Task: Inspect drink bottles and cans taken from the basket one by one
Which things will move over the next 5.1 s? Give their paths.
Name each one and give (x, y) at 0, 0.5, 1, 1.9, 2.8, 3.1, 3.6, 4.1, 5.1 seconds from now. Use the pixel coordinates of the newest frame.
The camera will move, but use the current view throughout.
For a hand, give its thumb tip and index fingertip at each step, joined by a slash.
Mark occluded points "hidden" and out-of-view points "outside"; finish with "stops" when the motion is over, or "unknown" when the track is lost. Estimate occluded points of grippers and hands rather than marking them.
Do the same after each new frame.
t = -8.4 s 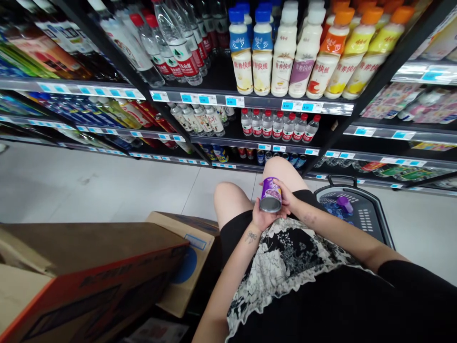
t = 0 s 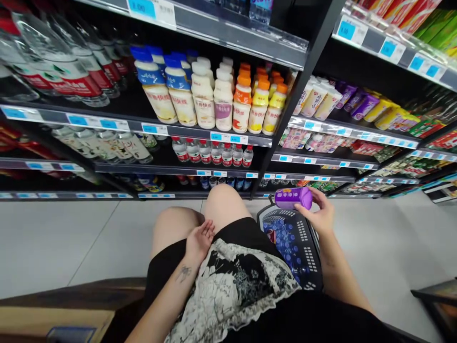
purple drink can: (293, 198) (267, 211) (244, 226) (209, 249) (220, 242) (220, 243) (220, 243) (220, 244) (209, 243)
left hand: (202, 225)/(207, 219) (184, 231)/(196, 223) (180, 241)/(199, 221) (191, 261)/(205, 231) (208, 252)/(216, 232) (208, 254)/(216, 231) (207, 254)/(215, 231) (208, 254)/(215, 232) (207, 248)/(202, 222)
right hand: (296, 206)/(307, 188) (277, 188)/(260, 195) unknown

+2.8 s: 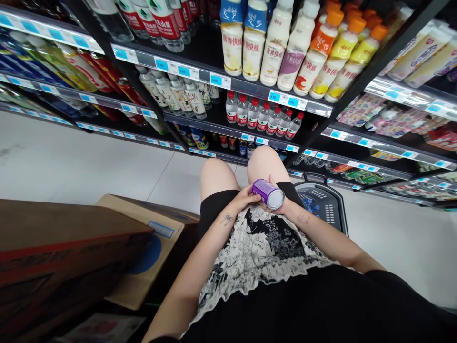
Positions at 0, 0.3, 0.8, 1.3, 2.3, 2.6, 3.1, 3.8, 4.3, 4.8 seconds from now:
purple drink can: (268, 193) (268, 194) (267, 195) (267, 195) (259, 192) (254, 188) (252, 186) (252, 192) (244, 192) (245, 187)
left hand: (261, 197)/(263, 185) (261, 198)/(264, 184) (260, 199)/(263, 184) (261, 199)/(263, 185) (260, 194)/(254, 174) (254, 187)/(247, 170) (254, 184)/(253, 178) (251, 182)/(257, 183) (235, 178)/(246, 177) (234, 175)/(244, 174)
right hand: (269, 176)/(253, 194) (269, 176)/(253, 194) (267, 176)/(252, 194) (267, 177)/(252, 194) (263, 179)/(250, 190) (263, 180)/(250, 192) (254, 196)/(255, 185) (253, 199)/(249, 189) (251, 193)/(248, 192) (248, 201)/(258, 183)

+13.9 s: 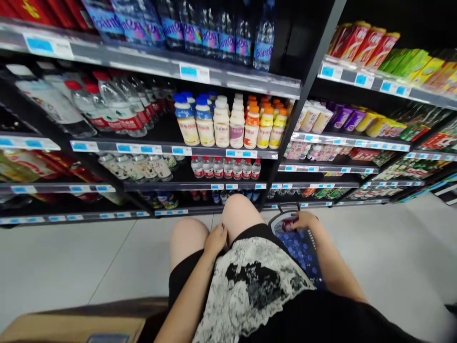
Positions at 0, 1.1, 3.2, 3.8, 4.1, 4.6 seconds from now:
dark red can: (289, 226) (247, 241) (234, 244) (237, 242) (240, 240) (239, 236)
left hand: (227, 226)/(225, 223) (229, 236)/(242, 233) (224, 252)/(230, 235) (227, 249)/(232, 233) (229, 246)/(234, 232) (219, 232)/(235, 227)
right hand: (294, 225)/(295, 218) (246, 218)/(235, 228) (233, 231)/(228, 244) (234, 230)/(229, 242) (235, 229)/(226, 241) (242, 219)/(238, 228)

